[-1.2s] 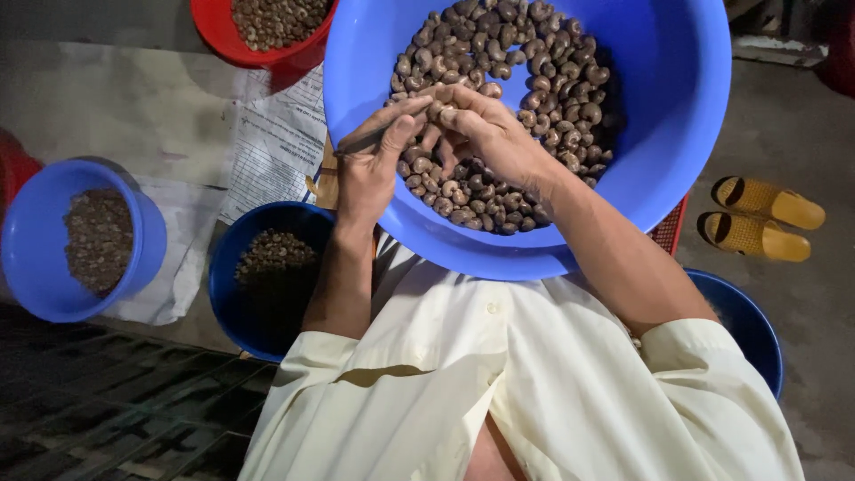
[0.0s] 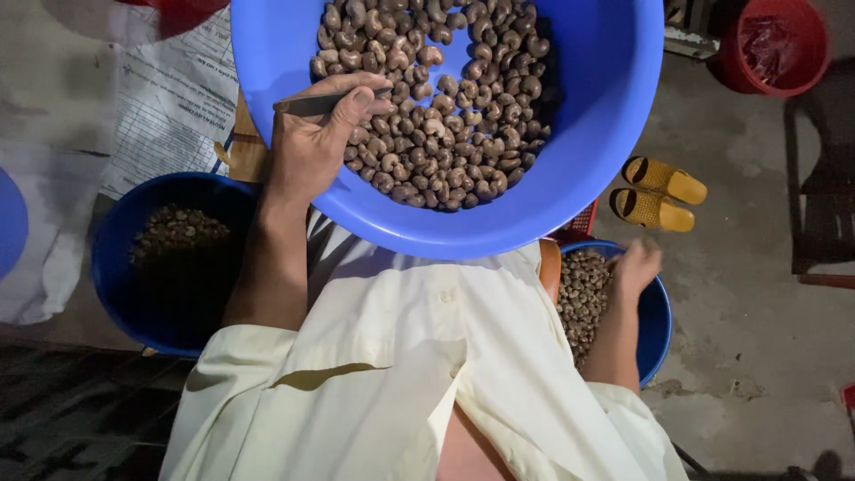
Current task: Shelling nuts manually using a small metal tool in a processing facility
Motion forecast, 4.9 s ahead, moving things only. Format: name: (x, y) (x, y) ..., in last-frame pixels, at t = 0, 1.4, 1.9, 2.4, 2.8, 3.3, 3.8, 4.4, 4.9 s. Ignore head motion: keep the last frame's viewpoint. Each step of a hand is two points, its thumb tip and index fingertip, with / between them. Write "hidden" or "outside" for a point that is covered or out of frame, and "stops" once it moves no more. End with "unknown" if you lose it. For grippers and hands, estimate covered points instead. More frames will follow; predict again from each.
small metal shelling knife: (315, 104) (298, 103) (301, 101) (305, 106) (290, 103) (288, 100) (290, 98) (303, 102) (302, 102)
brown cashew nut: hidden (401, 65) (371, 75) (369, 87) (366, 85) (365, 80) (372, 78) (385, 67) hidden
left hand: (365, 90)/(384, 85) (351, 78)/(369, 61) (349, 80)/(367, 68) (355, 91)/(368, 74) (339, 80)/(353, 61) (336, 79)/(353, 63) (344, 73)/(356, 61) (349, 74)/(365, 58) (352, 80)/(369, 70)
right hand: (637, 245)/(644, 237) (410, 78)/(414, 72) (369, 80)/(360, 60) (367, 93)/(360, 53) (367, 101)/(362, 56) (366, 103)/(370, 58) (372, 103)/(376, 47) (382, 80)/(371, 62) (478, 54)/(461, 57)

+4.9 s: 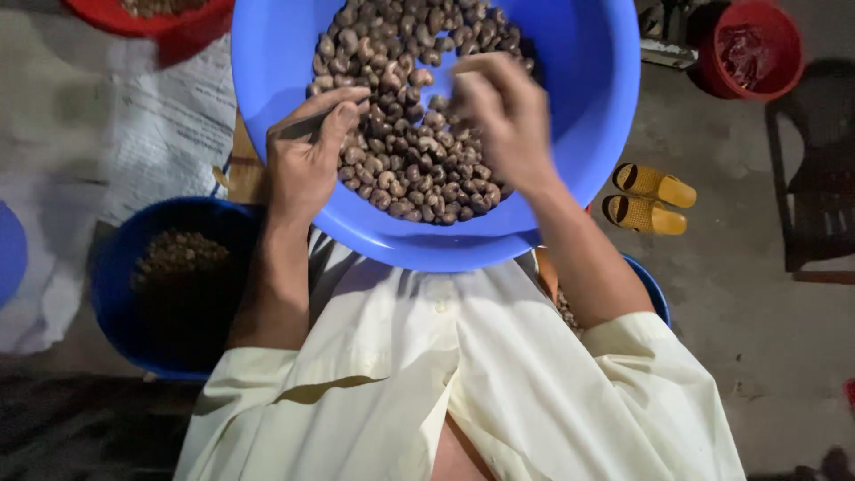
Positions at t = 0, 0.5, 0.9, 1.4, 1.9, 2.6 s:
small metal shelling knife: (303, 128) (311, 128) (314, 128) (313, 133) (319, 133) (338, 121)
left hand: (350, 106)/(365, 96) (355, 111)/(370, 102) (360, 113)/(374, 105) (358, 114)/(379, 110) (369, 119)/(384, 111) (371, 102)/(371, 86)
right hand: (467, 77)/(451, 80) (613, 233)/(611, 230) (669, 198)/(671, 190) (517, 116)/(517, 100) (478, 113)/(493, 106) (403, 81)/(402, 87)

